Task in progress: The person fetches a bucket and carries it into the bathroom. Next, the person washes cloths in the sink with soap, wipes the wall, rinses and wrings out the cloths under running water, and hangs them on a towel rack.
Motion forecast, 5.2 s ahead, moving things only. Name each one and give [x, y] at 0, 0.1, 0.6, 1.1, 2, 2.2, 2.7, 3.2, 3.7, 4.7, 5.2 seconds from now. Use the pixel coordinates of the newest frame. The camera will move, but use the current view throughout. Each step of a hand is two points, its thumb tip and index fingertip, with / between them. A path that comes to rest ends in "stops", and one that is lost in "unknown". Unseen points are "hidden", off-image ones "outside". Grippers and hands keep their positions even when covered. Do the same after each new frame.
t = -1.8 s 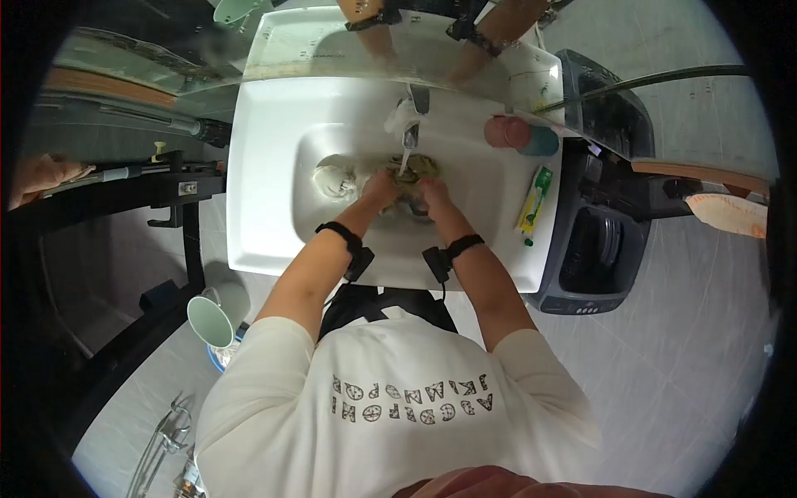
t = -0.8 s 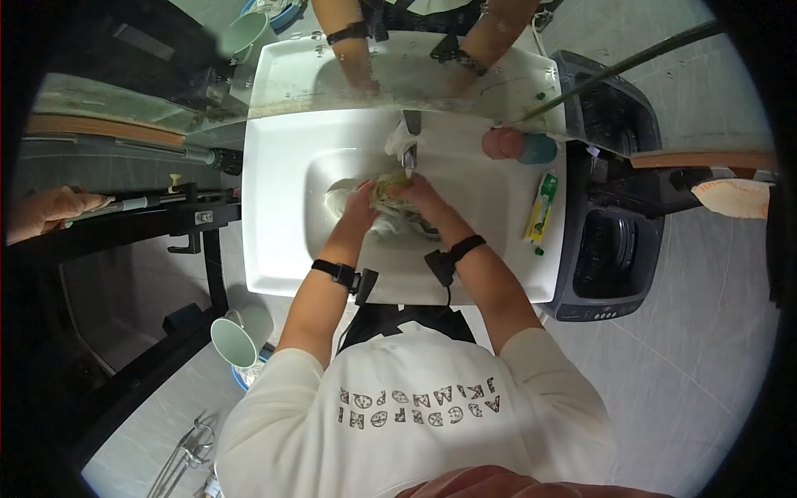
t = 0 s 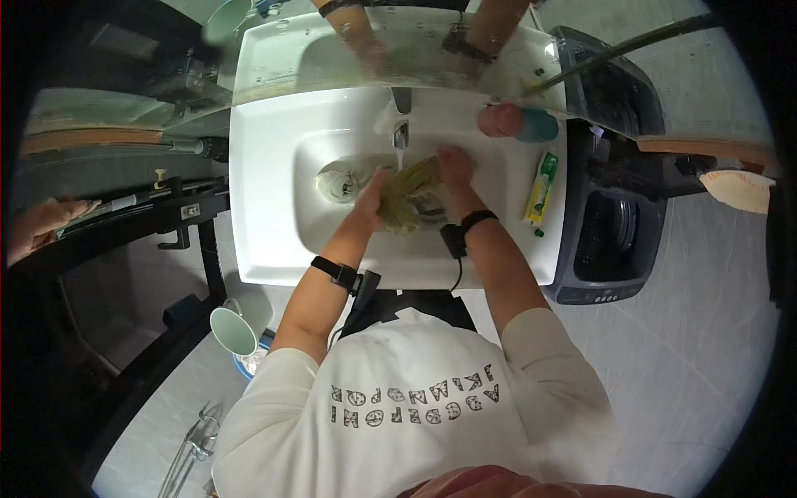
green cloth: [405, 189] [402, 179] [398, 178] [369, 197] [389, 194] [386, 187] [382, 174] [400, 168] [407, 165] [410, 170] [386, 180]
left hand: [380, 169]/[396, 174] [370, 172]/[376, 176] [377, 185]/[366, 181] [370, 164]/[389, 162] [358, 172]/[353, 177] [366, 172]/[368, 177] [393, 161]/[409, 162] [372, 151]/[378, 159] [383, 158]/[394, 155] [402, 148]/[400, 145] [363, 156]/[385, 159]
right hand: [434, 154]/[442, 159] [445, 163]/[454, 161] [423, 180]/[440, 170] [366, 205]/[367, 190] [425, 190]/[435, 183] [410, 171]/[416, 171] [390, 169]/[397, 163] [413, 158]/[424, 149] [433, 142]/[425, 137] [417, 146]/[403, 144] [387, 145]/[388, 146]

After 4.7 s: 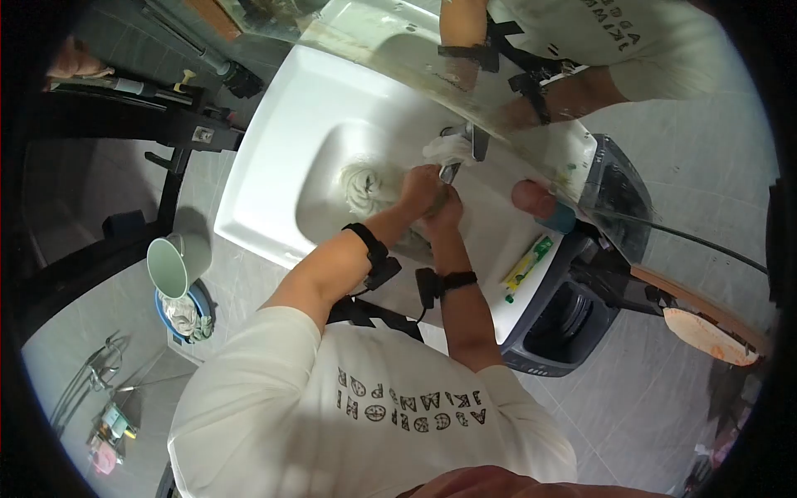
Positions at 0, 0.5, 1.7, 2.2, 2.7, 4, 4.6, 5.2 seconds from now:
green cloth: [433, 200] [410, 200] [434, 204] [413, 188] [421, 202] [411, 208] [416, 195] [395, 189]
left hand: [438, 178]/[435, 174] [401, 169]/[417, 180] [419, 207]/[418, 183] [399, 189]/[389, 181] [390, 200]/[388, 196] [386, 222]/[400, 205] [412, 174]/[424, 183] [398, 207]/[404, 177]
right hand: [449, 183]/[438, 174] [429, 170]/[426, 170] [462, 186]/[457, 190] [441, 215]/[454, 212] [446, 214]/[460, 207] [433, 223]/[440, 211] [394, 196]/[397, 190] [418, 209]/[431, 207]

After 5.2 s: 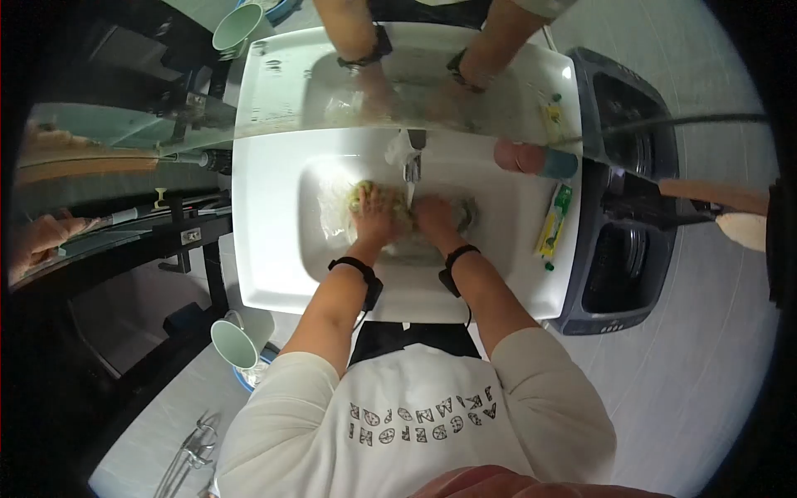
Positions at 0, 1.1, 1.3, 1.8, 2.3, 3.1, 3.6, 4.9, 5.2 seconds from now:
green cloth: [389, 203] [424, 210] [420, 205] [431, 195] [424, 184] [384, 203] [263, 242] [180, 130] [188, 138]
left hand: [397, 219]/[390, 189] [413, 212]/[424, 211] [404, 209]/[411, 206] [393, 172]/[411, 178] [411, 183]/[408, 188] [316, 289]/[305, 251] [177, 297]/[169, 293] [140, 380]/[139, 380] [136, 370]/[135, 370]
right hand: [422, 211]/[434, 204] [418, 185]/[407, 191] [414, 180]/[407, 178] [430, 175]/[421, 179] [417, 180]/[402, 183] [387, 198]/[395, 200] [208, 294]/[198, 270] [116, 122]/[124, 118] [117, 123]/[124, 118]

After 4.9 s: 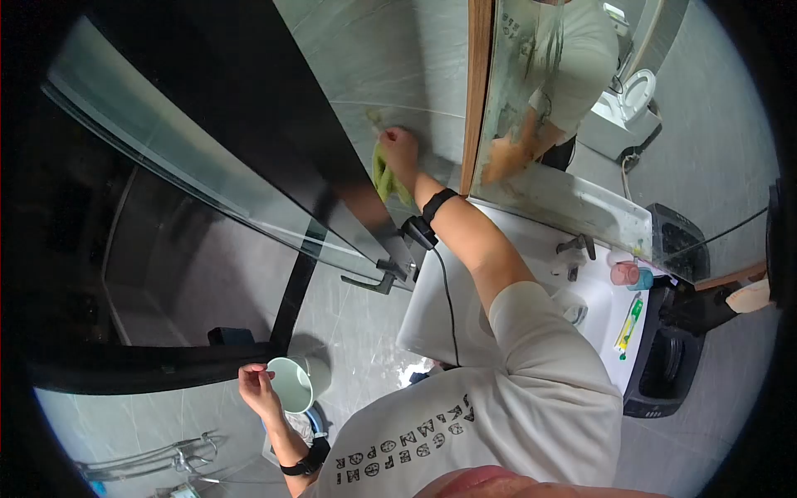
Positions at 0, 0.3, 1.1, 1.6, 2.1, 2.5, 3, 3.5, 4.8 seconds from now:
green cloth: [386, 177] [390, 188] [394, 179] [396, 193] stops
white cloth with dark stripes: [568, 306] [568, 306] [568, 306] [536, 321] [552, 313] [583, 292] [575, 319] [554, 310] [558, 321]
left hand: [261, 369]/[261, 369] [262, 357]/[263, 357] [340, 347]/[341, 338] [519, 304]/[517, 291] [513, 298]/[501, 297] [532, 287]/[540, 292] [522, 301]/[516, 305] [511, 307]/[496, 292] [554, 320]/[542, 322]
right hand: [379, 135]/[381, 137] [377, 136]/[380, 136] [410, 192]/[415, 183] [547, 319]/[550, 313] [536, 309]/[538, 305] [538, 302]/[537, 306] [563, 302]/[569, 303] [544, 323]/[545, 313] [554, 325]/[551, 325]

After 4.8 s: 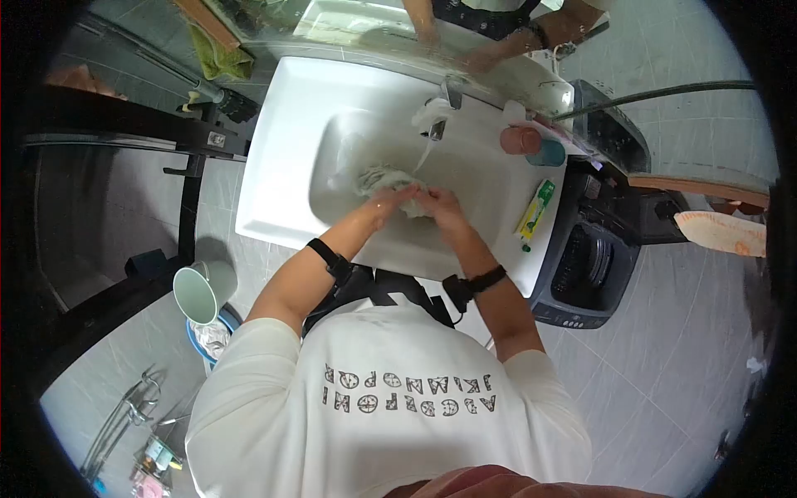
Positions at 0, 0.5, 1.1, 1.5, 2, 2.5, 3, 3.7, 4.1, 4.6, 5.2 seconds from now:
white cloth with dark stripes: [394, 188] [422, 191] [414, 190] [415, 186] [427, 170] [428, 169] [441, 178] [469, 144] [430, 160] [410, 168] [432, 169]
left hand: [415, 191]/[406, 193] [361, 157]/[366, 146] [380, 182]/[384, 153] [396, 204]/[402, 166] [397, 177]/[398, 159] [392, 149]/[407, 158] [414, 158]/[426, 166] [420, 125]/[444, 128] [359, 131]/[368, 130] [399, 173]/[384, 173] [407, 172]/[415, 176]
right hand: [417, 196]/[417, 198] [499, 188]/[500, 191] [434, 207]/[444, 204] [431, 202]/[439, 187] [430, 157]/[429, 159] [405, 171]/[410, 163] [414, 148]/[419, 158] [424, 177]/[414, 175] [426, 174]/[426, 175] [423, 180]/[427, 179] [414, 174]/[416, 177]

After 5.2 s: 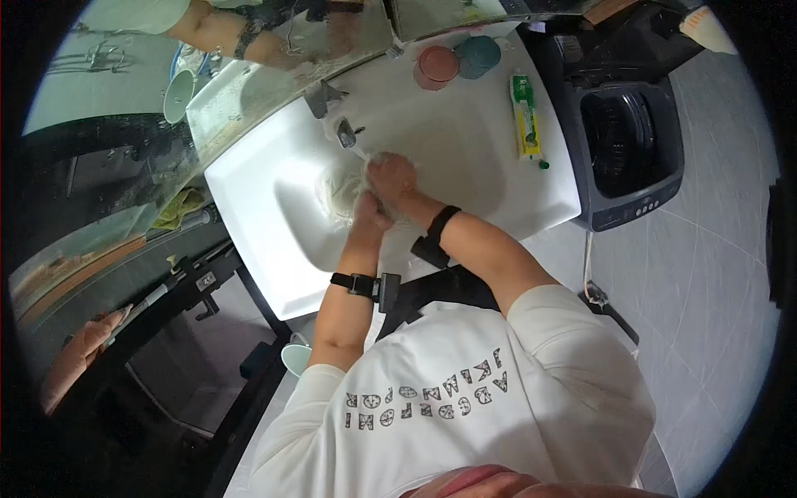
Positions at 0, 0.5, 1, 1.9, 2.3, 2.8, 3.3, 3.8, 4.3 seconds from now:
white cloth with dark stripes: [352, 189] [384, 187] [364, 188] [370, 186] [375, 195] [387, 165] [397, 192] [368, 186] [364, 186]
left hand: [369, 178]/[384, 171] [360, 189]/[354, 191] [352, 188]/[338, 189] [330, 195]/[321, 195] [358, 207]/[341, 205] [389, 214]/[387, 199] [373, 185]/[374, 175] [358, 205]/[337, 185] [348, 168]/[361, 163]
right hand: [371, 179]/[378, 178] [402, 157]/[406, 136] [359, 201]/[363, 183] [398, 154]/[410, 136] [405, 187]/[397, 166] [375, 192]/[361, 171] [391, 182]/[385, 167] [395, 183]/[391, 163] [349, 203]/[353, 190]

